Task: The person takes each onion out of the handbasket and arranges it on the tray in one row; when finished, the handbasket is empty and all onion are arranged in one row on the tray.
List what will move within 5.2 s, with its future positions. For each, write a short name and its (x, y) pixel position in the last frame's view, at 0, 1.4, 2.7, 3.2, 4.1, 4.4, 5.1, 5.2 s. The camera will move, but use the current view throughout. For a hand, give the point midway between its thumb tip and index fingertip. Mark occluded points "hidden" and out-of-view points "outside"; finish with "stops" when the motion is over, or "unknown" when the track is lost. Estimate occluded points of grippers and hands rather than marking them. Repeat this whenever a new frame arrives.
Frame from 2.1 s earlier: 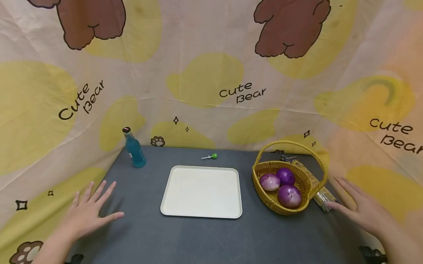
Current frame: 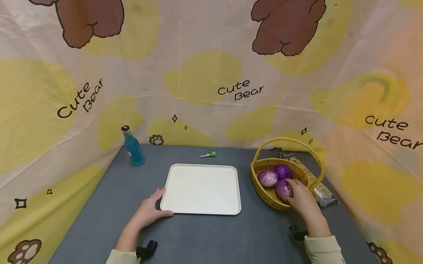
round purple and white onion: (285, 189) (260, 175) (233, 170) (222, 168) (198, 169) (189, 170) (176, 178) (177, 179)
right hand: (283, 190) (259, 176) (232, 171) (221, 169) (196, 170) (186, 170) (174, 177) (174, 178)

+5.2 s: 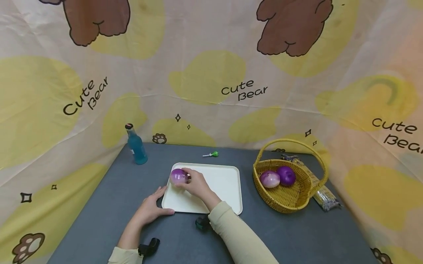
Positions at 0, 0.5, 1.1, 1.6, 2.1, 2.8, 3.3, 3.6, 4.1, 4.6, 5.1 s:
right hand: (176, 177) (174, 179) (180, 174) (189, 169) (200, 166) (224, 164) (244, 165) (257, 167) (269, 172) (265, 177) (269, 173)

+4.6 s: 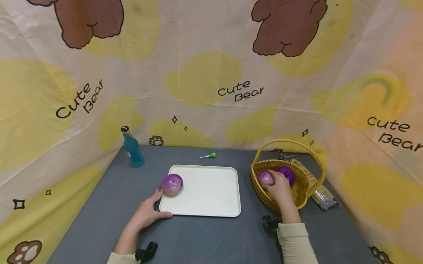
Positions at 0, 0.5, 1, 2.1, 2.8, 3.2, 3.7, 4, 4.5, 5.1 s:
pale purple oval onion: (266, 179) (268, 175) (268, 170) (247, 167) (232, 166) (225, 167) (216, 168) (209, 170) (198, 177) (195, 183)
right hand: (263, 178) (267, 173) (267, 170) (246, 167) (231, 166) (223, 166) (214, 168) (206, 170) (196, 176) (192, 182)

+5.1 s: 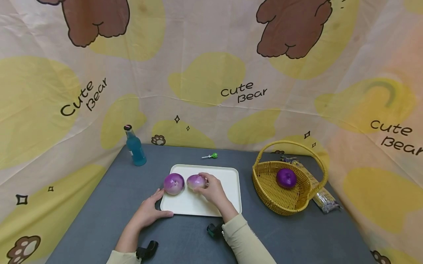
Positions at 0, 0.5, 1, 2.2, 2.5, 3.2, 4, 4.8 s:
right hand: (194, 182) (194, 184) (204, 176) (237, 167) (247, 167) (272, 169) (282, 175) (279, 171)

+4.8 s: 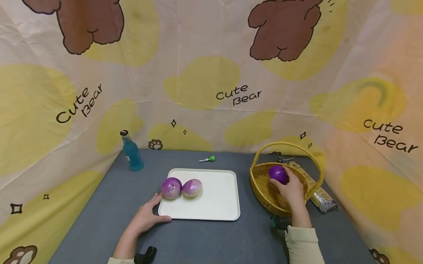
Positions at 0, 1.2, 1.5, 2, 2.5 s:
dark purple onion: (278, 175) (253, 173) (242, 174) (224, 176) (215, 185)
right hand: (276, 172) (250, 172) (238, 173) (220, 175) (210, 183)

